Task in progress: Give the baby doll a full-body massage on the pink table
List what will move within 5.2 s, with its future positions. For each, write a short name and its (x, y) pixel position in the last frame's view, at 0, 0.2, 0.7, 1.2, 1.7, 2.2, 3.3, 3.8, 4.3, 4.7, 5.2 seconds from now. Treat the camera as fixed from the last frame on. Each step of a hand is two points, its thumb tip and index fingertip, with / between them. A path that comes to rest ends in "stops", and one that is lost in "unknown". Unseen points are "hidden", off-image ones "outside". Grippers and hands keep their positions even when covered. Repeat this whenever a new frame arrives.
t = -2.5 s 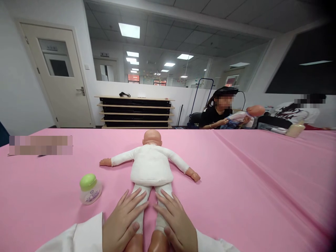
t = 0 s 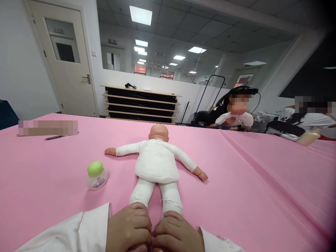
baby doll with white cloth body: (157, 167) (157, 167) (157, 167) (157, 167) (156, 168) (153, 171) (156, 172) (159, 172) (161, 172) (168, 176) (168, 177)
left hand: (151, 250)/(153, 251) (150, 250)/(153, 248) (149, 249)/(153, 248) (146, 244)/(151, 247) (144, 220)/(154, 224) (135, 212)/(130, 187) (140, 222)/(139, 186) (139, 183)/(135, 168) (169, 139)/(158, 127) (170, 142)/(156, 130) (170, 142)/(157, 131)
right hand: outside/(151, 243) outside/(151, 244) outside/(151, 247) outside/(151, 246) (190, 199)/(188, 185) (183, 193)/(170, 191) (181, 218)/(139, 204) unknown

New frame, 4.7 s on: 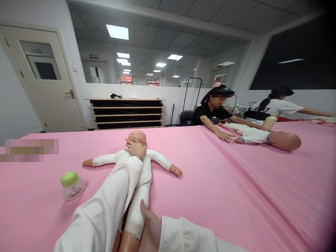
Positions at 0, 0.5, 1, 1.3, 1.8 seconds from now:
right hand: (142, 196)/(119, 209) (133, 210)/(111, 234) (132, 213)/(113, 236) (133, 215)/(114, 239) (131, 215)/(109, 239)

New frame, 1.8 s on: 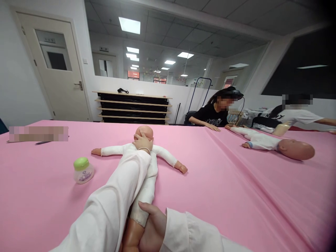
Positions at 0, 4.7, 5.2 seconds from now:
baby doll with white cloth body: (149, 167) hidden (137, 161)

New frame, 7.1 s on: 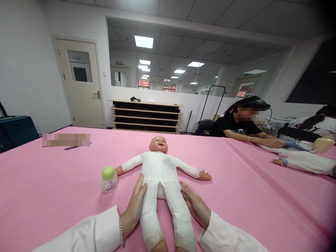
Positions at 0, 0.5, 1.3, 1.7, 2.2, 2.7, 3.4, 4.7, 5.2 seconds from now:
baby doll with white cloth body: (160, 176) (160, 177) (161, 177) (161, 177) (162, 176) (163, 176) (163, 176) (164, 177) (217, 181)
left hand: (145, 181)/(141, 173) (147, 181)/(144, 173) (147, 181)/(145, 172) (147, 181)/(146, 172) (148, 181)/(146, 172) (148, 182)/(146, 172) (148, 182)/(146, 172) (149, 191)/(154, 177) (153, 212)/(164, 214)
right hand: (181, 182)/(173, 179) (173, 174)/(168, 174) (176, 175)/(172, 172) (176, 176)/(172, 173) (176, 175)/(171, 173) (176, 176)/(172, 174) (177, 175)/(171, 173) (179, 170)/(178, 167) unknown

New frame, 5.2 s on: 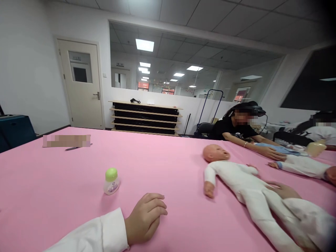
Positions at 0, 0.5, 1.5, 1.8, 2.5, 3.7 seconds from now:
baby doll with white cloth body: (218, 184) (274, 189) stops
left hand: (157, 213)/(168, 216) (158, 213)/(165, 221) stops

